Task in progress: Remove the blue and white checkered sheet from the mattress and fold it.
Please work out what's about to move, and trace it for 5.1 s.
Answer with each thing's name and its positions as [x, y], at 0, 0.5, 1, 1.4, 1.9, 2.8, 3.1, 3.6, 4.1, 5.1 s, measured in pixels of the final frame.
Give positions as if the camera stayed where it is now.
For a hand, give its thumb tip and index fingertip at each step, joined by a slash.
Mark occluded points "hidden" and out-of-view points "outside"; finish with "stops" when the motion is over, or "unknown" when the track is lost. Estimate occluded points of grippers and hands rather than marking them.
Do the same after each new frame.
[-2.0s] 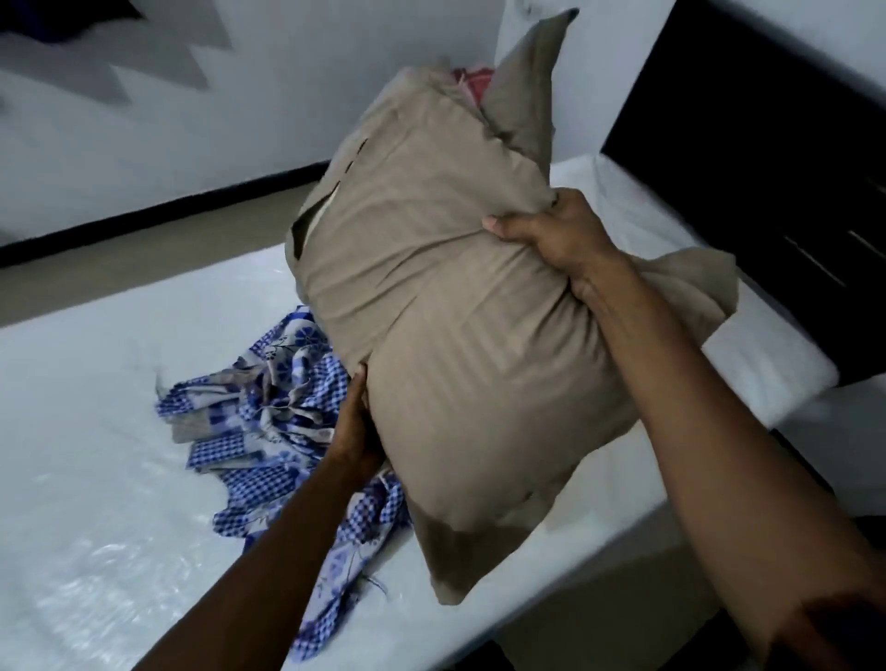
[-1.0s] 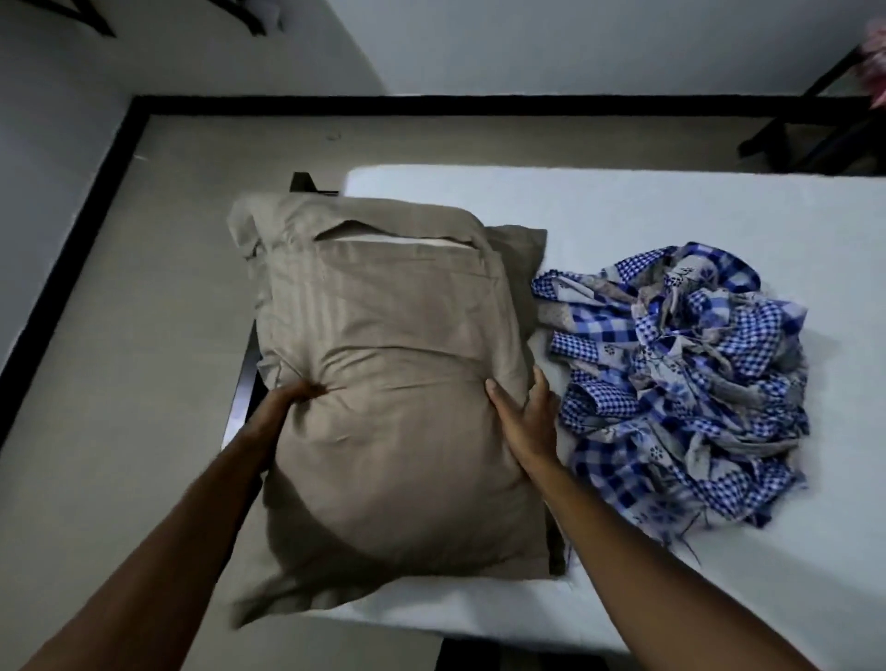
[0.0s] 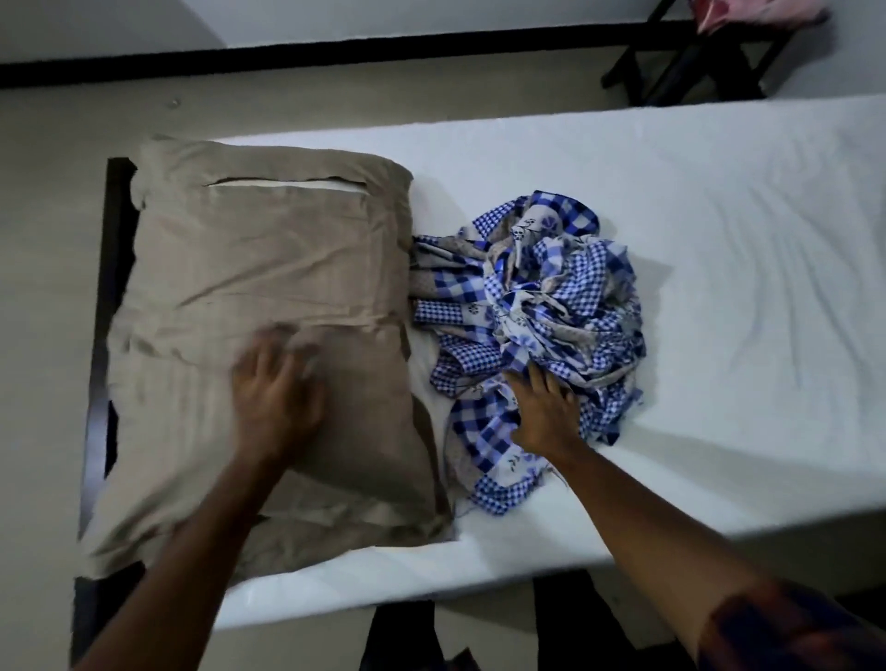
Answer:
blue and white checkered sheet: [537, 332] [575, 338] [658, 349] [749, 362] [675, 364] [636, 402] [629, 386] [653, 422] [599, 407] [576, 420]
left hand: [315, 376]/[307, 347] [553, 438]/[501, 427] [584, 417]/[610, 430] [641, 382]/[650, 375] [502, 363]/[549, 342] [629, 380]/[615, 396] [645, 420]/[634, 414] [752, 383]/[715, 420] [423, 314]/[450, 333] [431, 398]/[434, 379]
right hand: [508, 429]/[509, 372] [656, 380]/[658, 388] [715, 321]/[696, 303] [696, 489]/[706, 428] [676, 392]/[664, 393] [626, 343]/[637, 367] [635, 369]/[625, 376] [691, 408]/[693, 411] [772, 401]/[751, 374] [698, 355]/[684, 358]

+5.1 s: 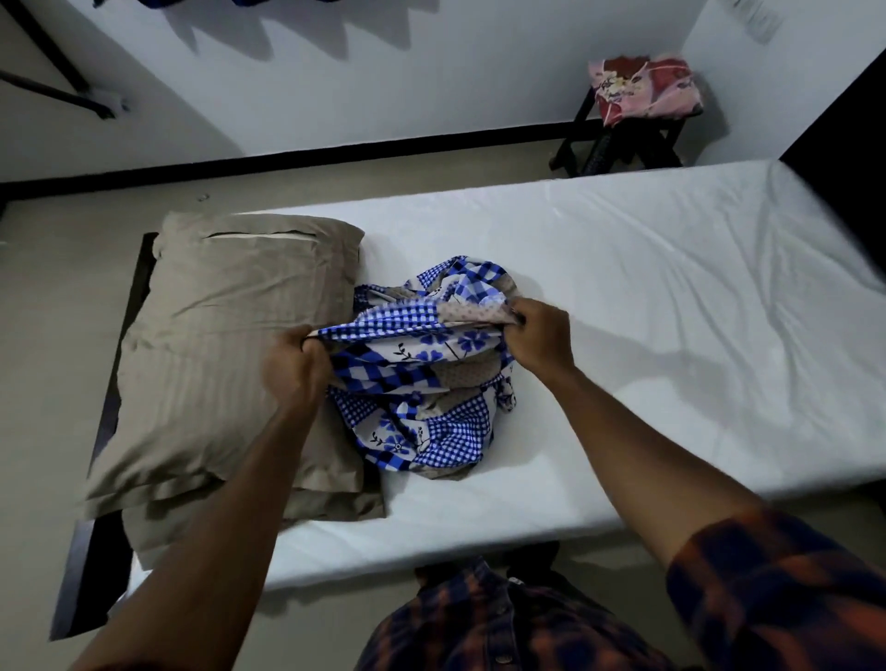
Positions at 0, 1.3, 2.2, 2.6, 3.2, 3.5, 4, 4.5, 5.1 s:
blue and white checkered sheet: [422, 367] [416, 378] [379, 390] [372, 396] [365, 391] [364, 367] [338, 358] [337, 406] [342, 407]
left hand: [312, 344]/[325, 341] [351, 398]/[340, 344] [252, 384]/[272, 346] [262, 335]/[258, 301] [233, 414]/[236, 427] [218, 357]/[213, 382] [41, 269]/[55, 284] [250, 312]/[256, 295] [230, 375]/[199, 328]
right hand: [512, 324]/[509, 329] [412, 383]/[402, 372] [408, 295]/[387, 272] [267, 330]/[245, 324] [360, 277]/[344, 266] [442, 217]/[440, 220] [452, 251]/[446, 245] [269, 304]/[263, 296] [220, 326]/[227, 340]

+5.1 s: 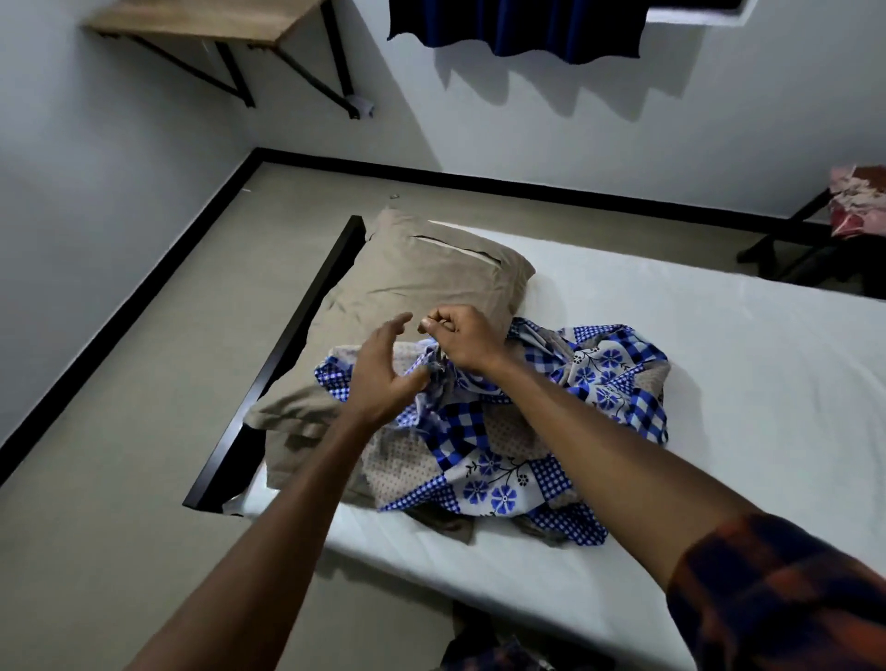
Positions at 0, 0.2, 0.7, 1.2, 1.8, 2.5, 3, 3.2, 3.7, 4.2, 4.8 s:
blue and white checkered sheet: [498, 432] [495, 435] [488, 434] [492, 436] [504, 437] [498, 434] [513, 441] [516, 435] [527, 423] [520, 435] [546, 428]
left hand: [425, 366]/[411, 317] [424, 372]/[423, 334] [327, 322]/[345, 316] [414, 340]/[420, 328] [375, 340]/[375, 323] [370, 332]/[381, 325] [526, 356]/[515, 331] [521, 336]/[515, 341] [376, 392]/[370, 381] [476, 374]/[462, 379] [492, 385]/[492, 384]
right hand: [425, 320]/[422, 333] [419, 328]/[420, 334] [499, 381]/[485, 353] [423, 339]/[424, 327] [488, 381]/[502, 384] [576, 409]/[580, 410] [518, 319]/[537, 328] [552, 308]/[545, 310] [772, 333]/[748, 325] [558, 415]/[569, 353] [710, 337]/[691, 343]

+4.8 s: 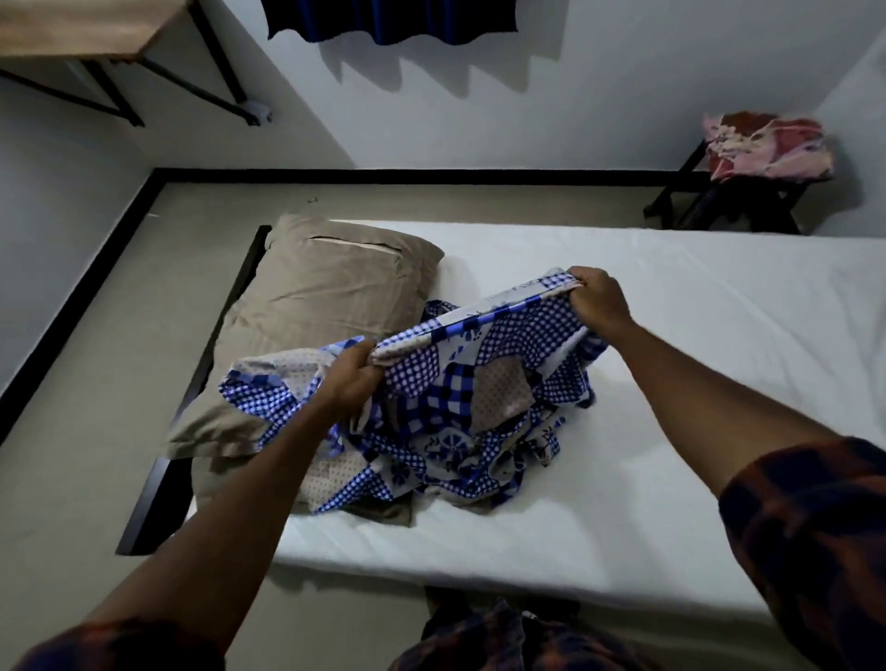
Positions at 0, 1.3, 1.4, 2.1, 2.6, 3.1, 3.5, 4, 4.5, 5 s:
blue and white checkered sheet: [443, 401] [502, 418] [499, 415] [577, 324] [721, 138] [651, 346] [641, 368] [631, 376] [680, 372] [739, 384]
left hand: [383, 370]/[387, 369] [462, 489]/[444, 459] [458, 489]/[446, 441] [503, 296]/[497, 291] [591, 112]/[579, 93] [513, 456]/[511, 446] [520, 525]/[525, 502] [633, 514]/[619, 482] [697, 481]/[687, 451] [820, 502]/[803, 476]
right hand: [576, 290]/[563, 298] [583, 419]/[577, 389] [582, 428]/[560, 385] [677, 295]/[674, 292] [850, 130]/[881, 106] [761, 454]/[748, 425] [800, 538]/[775, 501] [801, 487]/[843, 487] outside outside

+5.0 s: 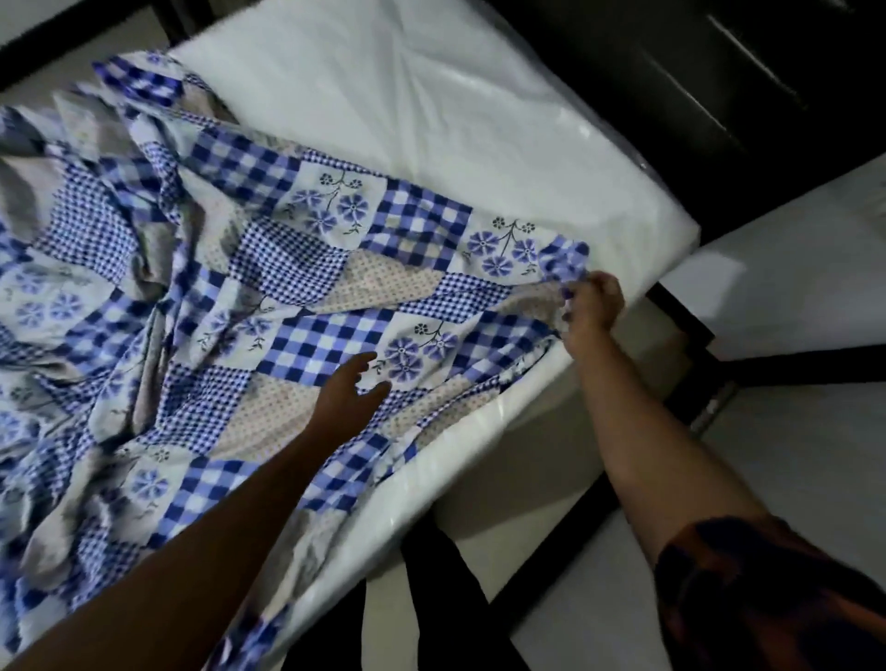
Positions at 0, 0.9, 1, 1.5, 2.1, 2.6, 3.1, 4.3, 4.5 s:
blue and white checkered sheet: [221, 325] [117, 391] [84, 409] [98, 427] outside outside outside outside outside
left hand: [387, 384]/[372, 356] [3, 650]/[5, 644] outside outside outside outside outside outside outside
right hand: [566, 292]/[574, 280] [49, 577]/[25, 559] [43, 588]/[18, 572] [35, 608]/[17, 594] outside outside outside outside outside

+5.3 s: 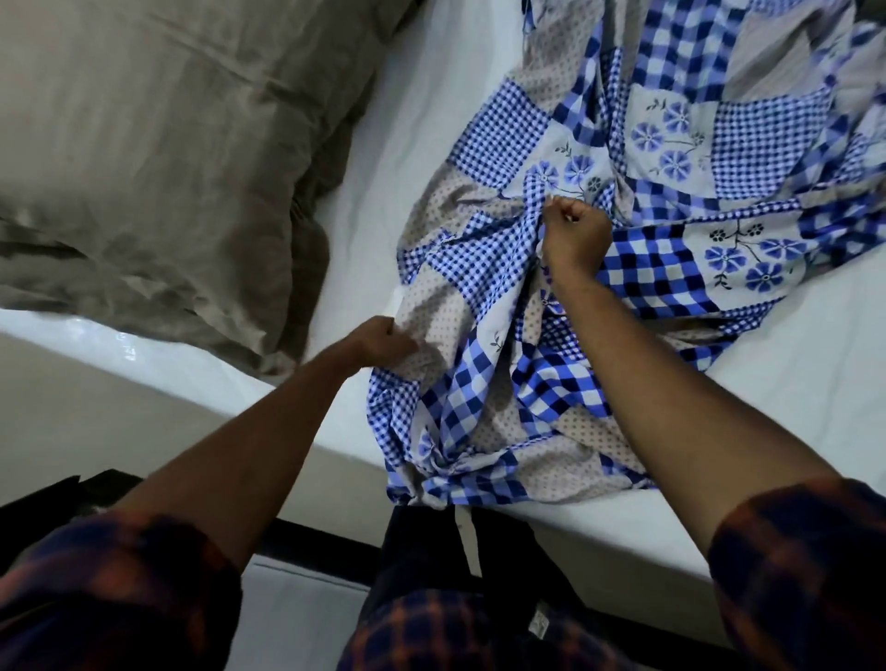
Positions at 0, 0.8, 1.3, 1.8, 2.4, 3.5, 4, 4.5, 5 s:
blue and white checkered sheet: [616, 228] [594, 294] [617, 275] [617, 264] [607, 368] [606, 409] [599, 399] [606, 393] [609, 405]
left hand: [417, 340]/[405, 340] [319, 386]/[304, 325] [338, 405]/[338, 397] [369, 407]/[362, 420] [316, 551]/[328, 538] [395, 651]/[385, 599] [328, 596]/[372, 613] [410, 556]/[411, 590] [353, 593]/[363, 551]
right hand: [550, 201]/[548, 208] [374, 438]/[406, 441] [483, 318]/[494, 342] [506, 375]/[509, 366] [444, 490]/[418, 513] [416, 584]/[417, 579] [436, 600]/[448, 607] [433, 611]/[434, 618] [433, 579]/[419, 558]

